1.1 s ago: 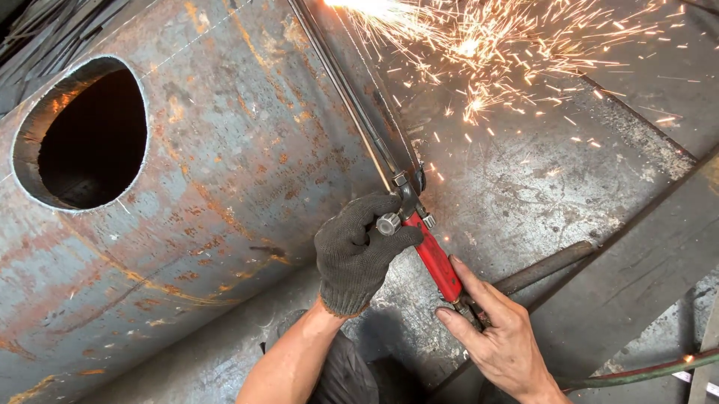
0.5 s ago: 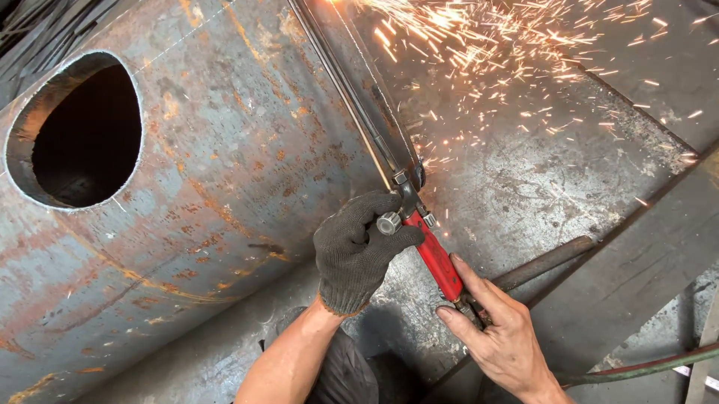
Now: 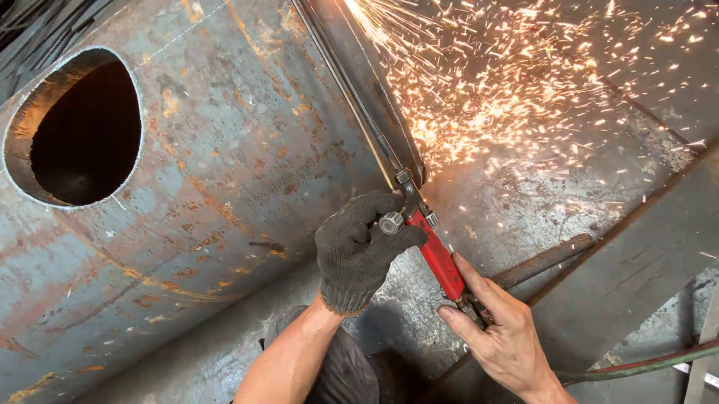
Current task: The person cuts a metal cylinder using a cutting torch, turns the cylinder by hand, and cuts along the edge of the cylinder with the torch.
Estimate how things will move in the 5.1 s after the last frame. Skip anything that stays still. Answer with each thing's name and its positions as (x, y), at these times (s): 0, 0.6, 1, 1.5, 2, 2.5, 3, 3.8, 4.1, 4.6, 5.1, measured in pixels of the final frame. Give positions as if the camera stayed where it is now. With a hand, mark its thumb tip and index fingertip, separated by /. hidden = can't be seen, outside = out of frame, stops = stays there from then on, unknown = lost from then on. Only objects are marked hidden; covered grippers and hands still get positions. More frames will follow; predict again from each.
cutting torch with red handle: (411, 200) (412, 202) (414, 204) (415, 205) (415, 208) (418, 209) (417, 211) (419, 214) stops
left hand: (420, 232)/(400, 200) (421, 237)/(403, 204) (423, 238)/(403, 207) (423, 242)/(402, 208) (425, 243)/(406, 209) (426, 247)/(409, 213) (425, 249)/(410, 212) (429, 253)/(411, 216) (430, 255)/(413, 215) (432, 258)/(414, 220) (434, 260)/(416, 223)
right hand: (444, 315)/(458, 258) (445, 317)/(460, 261) (445, 319)/(461, 262) (446, 319)/(461, 263) (447, 321)/(462, 267) (448, 323)/(462, 268) (448, 324)/(464, 270) (452, 325)/(467, 273) stops

